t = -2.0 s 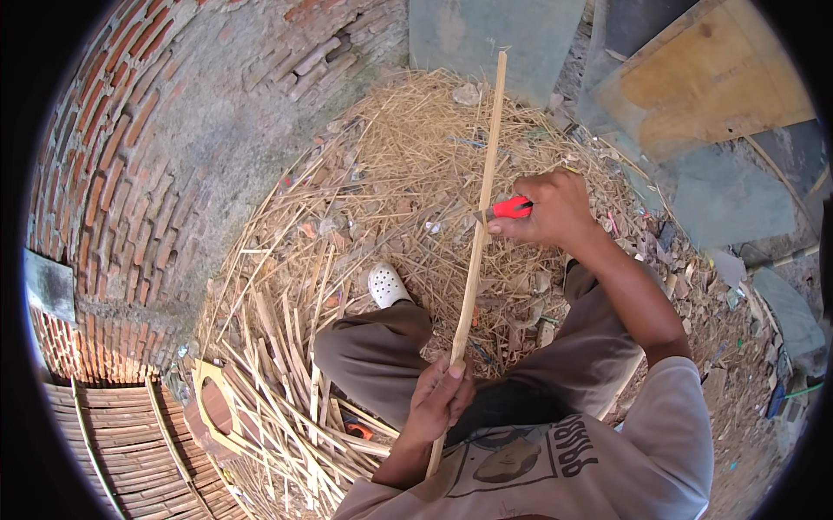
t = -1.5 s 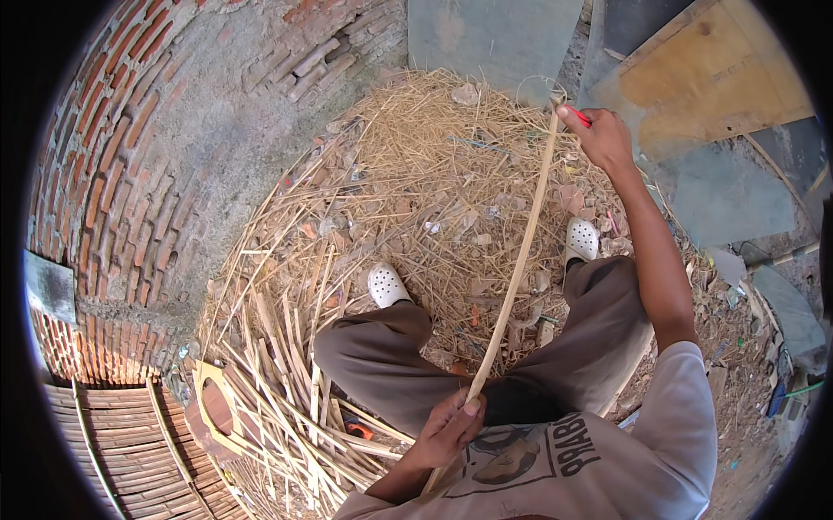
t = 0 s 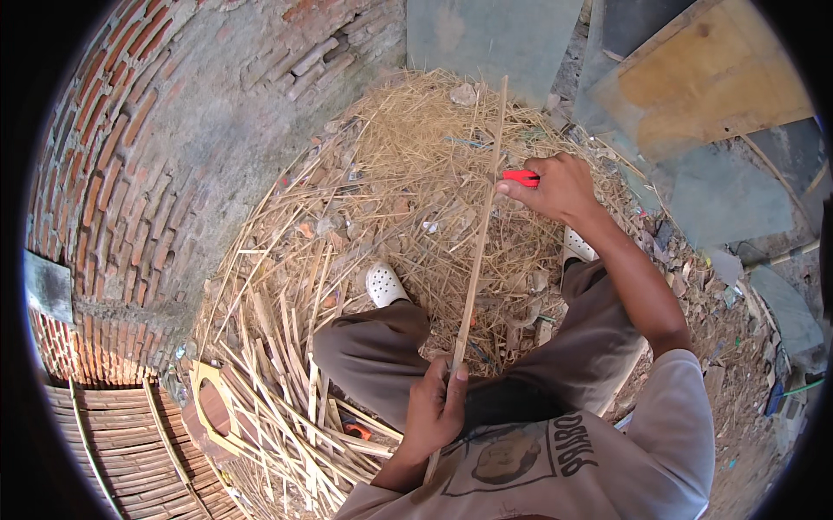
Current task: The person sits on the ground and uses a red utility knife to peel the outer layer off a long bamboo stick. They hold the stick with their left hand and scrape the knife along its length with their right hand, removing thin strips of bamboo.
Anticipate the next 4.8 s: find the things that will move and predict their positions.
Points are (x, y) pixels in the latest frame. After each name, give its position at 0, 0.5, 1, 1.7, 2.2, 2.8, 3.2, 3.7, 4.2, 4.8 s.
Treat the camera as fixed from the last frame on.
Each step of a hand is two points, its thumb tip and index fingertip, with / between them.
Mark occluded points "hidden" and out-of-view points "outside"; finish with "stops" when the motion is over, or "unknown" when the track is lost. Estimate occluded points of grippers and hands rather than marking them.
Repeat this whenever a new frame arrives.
long bamboo stick: (474, 279) (480, 299) (455, 277) (468, 282) (457, 281) (499, 299) (455, 267) (450, 276) (460, 279) (455, 269)
red utility knife: (522, 178) (575, 135) (496, 226) (505, 199) (487, 251) (577, 114) (479, 286) (478, 236) (495, 185) (511, 224)
left hand: (462, 369)/(460, 371) (458, 388)/(464, 398) (447, 350)/(455, 362) (458, 362)/(457, 367) (452, 357)/(453, 359) (463, 411)/(466, 417) (433, 349)/(454, 361) (437, 353)/(456, 363) (441, 363)/(459, 374) (435, 356)/(458, 366)
right hand: (498, 190)/(535, 182) (556, 139)/(586, 171) (476, 254)/(518, 239) (482, 230)/(521, 223) (470, 276)/(505, 244) (554, 109)/(579, 142) (467, 307)/(504, 276) (460, 265)/(499, 242) (475, 204)/(512, 190) (487, 241)/(527, 236)

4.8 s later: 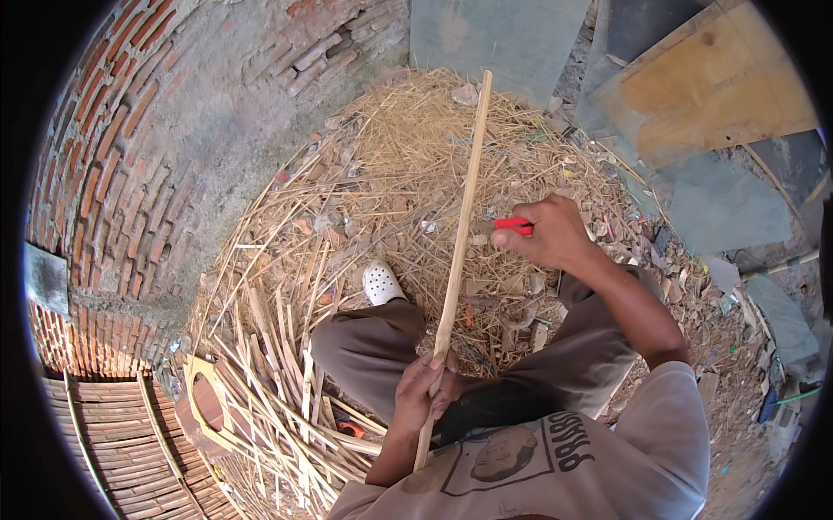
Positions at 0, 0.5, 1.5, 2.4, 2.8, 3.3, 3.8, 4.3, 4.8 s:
long bamboo stick: (456, 270) (461, 267) (515, 297) (478, 276) (453, 265) (456, 263) (461, 266) (509, 293) (463, 249)
red utility knife: (513, 226) (489, 234) (593, 123) (520, 169) (482, 264) (491, 229) (501, 198) (589, 124) (501, 227)
left hand: (433, 357)/(455, 367) (443, 354)/(462, 364) (464, 402)/(480, 410) (451, 364)/(477, 371) (424, 337)/(458, 344) (427, 341)/(460, 347) (430, 355)/(464, 363) (448, 403)/(477, 414) (432, 332)/(465, 341)
right hand: (489, 243)/(528, 239) (470, 251)/(514, 233) (570, 107)/(588, 142) (500, 183)/(536, 189) (463, 292)/(504, 263) (469, 252)/(510, 223) (478, 222)/(520, 197) (568, 110)/(588, 143) (481, 250)/(524, 230)

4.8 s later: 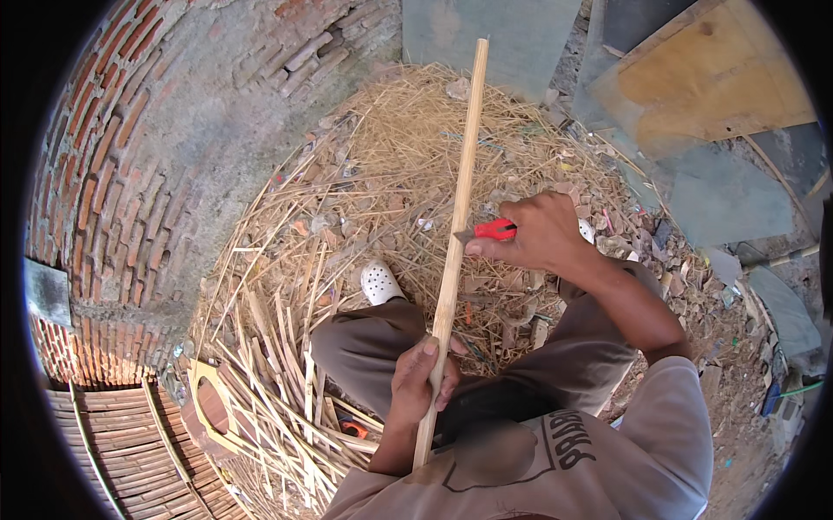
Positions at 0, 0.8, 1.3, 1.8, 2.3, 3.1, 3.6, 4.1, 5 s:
long bamboo stick: (454, 255) (457, 281) (486, 305) (457, 276) (464, 282) (447, 284) (453, 276) (459, 280) (452, 269)
red utility knife: (493, 230) (501, 188) (584, 126) (493, 217) (503, 192) (498, 253) (482, 251) (497, 199) (478, 296)
left hand: (425, 340)/(460, 347) (432, 370)/(461, 377) (442, 411)/(468, 420) (438, 364)/(460, 363) (441, 372)/(463, 373) (426, 363)/(454, 369) (434, 355)/(461, 363) (435, 367)/(462, 374) (426, 351)/(457, 363)
right hand: (473, 254)/(518, 232) (476, 214)/(518, 190) (559, 114)/(585, 147) (472, 241)/(515, 223) (477, 218)/(522, 202) (478, 277)/(518, 256) (465, 274)/(508, 247) (474, 225)/(514, 203) (467, 315)/(503, 276)

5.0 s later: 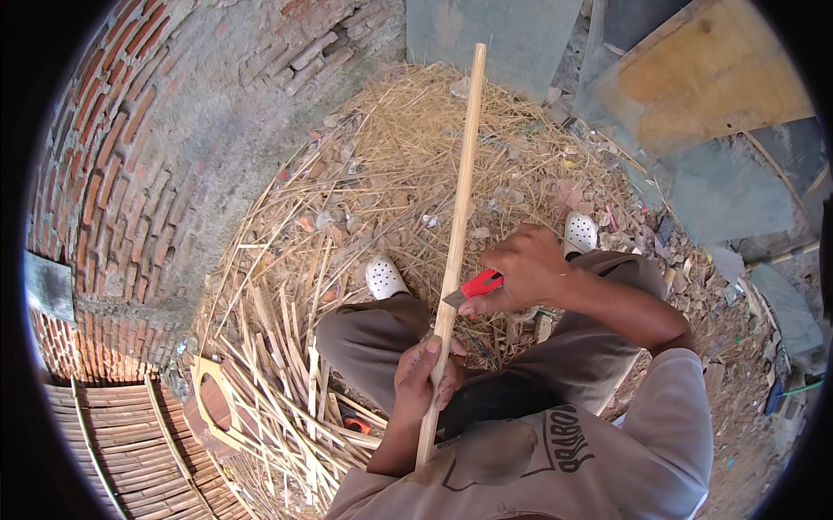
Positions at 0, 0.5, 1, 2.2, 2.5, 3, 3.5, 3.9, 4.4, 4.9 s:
long bamboo stick: (454, 257) (469, 264) (475, 268) (457, 257) (457, 255) (471, 269) (466, 263) (495, 280) (447, 278) (456, 268)
red utility knife: (480, 285) (509, 181) (516, 195) (491, 226) (488, 235) (506, 212) (502, 199) (549, 126) (544, 175) (479, 278)
left hand: (429, 338)/(460, 351) (437, 349)/(468, 365) (443, 359)/(470, 373) (431, 343)/(461, 357) (431, 343)/(460, 360) (437, 365)/(463, 383) (436, 355)/(453, 380) (443, 393)/(461, 422) (424, 371)/(445, 394) (428, 361)/(450, 383)
right hand: (469, 303)/(505, 265) (482, 209)/(522, 197) (491, 212)/(528, 201) (470, 256)/(513, 232) (470, 264)/(509, 230) (482, 236)/(520, 217) (479, 221)/(520, 200) (525, 134)/(554, 132) (519, 184)/(559, 197) (468, 296)/(504, 263)

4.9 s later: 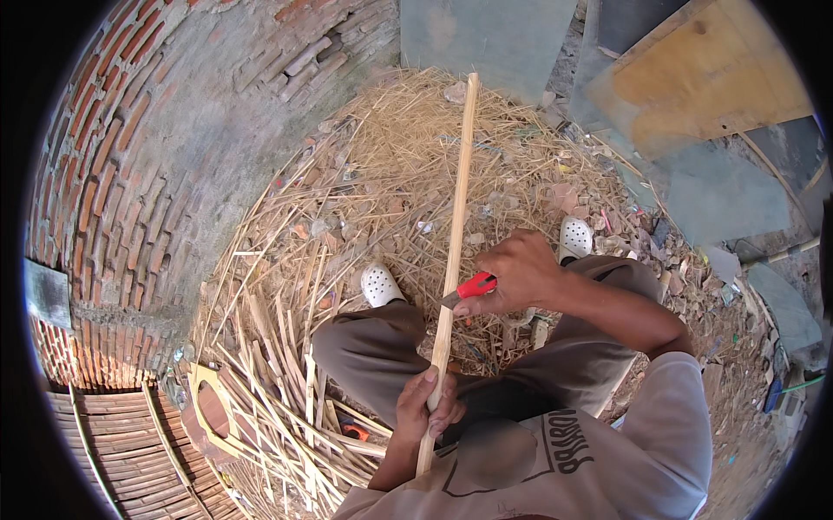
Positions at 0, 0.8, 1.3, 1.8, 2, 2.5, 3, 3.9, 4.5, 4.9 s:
long bamboo stick: (452, 276) (525, 309) (446, 272) (475, 285) (462, 286) (523, 306) (462, 274) (470, 285) (465, 297) (452, 272)
red utility knife: (475, 286) (596, 110) (480, 261) (521, 161) (492, 252) (595, 121) (502, 220) (512, 174) (551, 151) (483, 218)
left hand: (425, 369)/(447, 391) (455, 416)/(469, 439) (422, 351)/(445, 377) (440, 377)/(462, 401) (434, 373)/(456, 395) (466, 414)/(482, 433) (439, 363)/(461, 378) (455, 377)/(460, 388) (443, 391)/(458, 401) (435, 354)/(457, 366)
right hand: (464, 304)/(500, 270) (570, 93)/(588, 131) (463, 280)/(495, 255) (493, 176)/(532, 185) (475, 260)/(515, 244) (575, 101)/(594, 139) (480, 240)/(518, 219) (488, 188)/(531, 182) (527, 148)/(559, 170) (459, 258)/(502, 234)

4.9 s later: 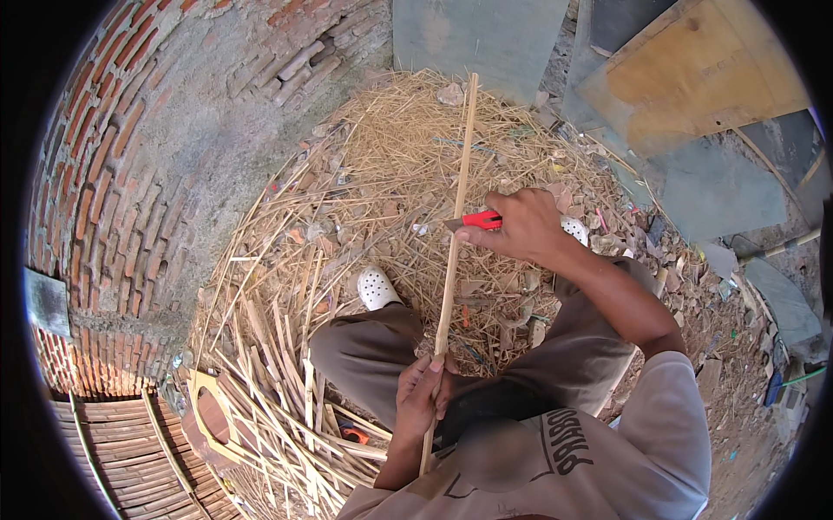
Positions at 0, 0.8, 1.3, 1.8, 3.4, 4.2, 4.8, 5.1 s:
long bamboo stick: (450, 276) (458, 283) (492, 303) (449, 297) (484, 296) (463, 272) (478, 282) (486, 290)
red utility knife: (480, 221) (481, 267) (545, 147) (529, 187) (534, 142) (502, 206) (528, 149) (542, 127)
left hand: (434, 357)/(455, 368) (443, 367)/(460, 375) (462, 397)/(475, 407) (425, 379)/(450, 393) (452, 393)/(472, 404) (437, 382)/(462, 393) (445, 395)/(469, 406) (448, 401)/(471, 413)
right hand: (457, 262)/(500, 236) (466, 291)/(500, 257) (525, 149)/(554, 154) (510, 190)/(543, 200) (514, 140)/(544, 151) (479, 227)/(518, 206) (502, 160)/(540, 153) (519, 129)/(551, 137)

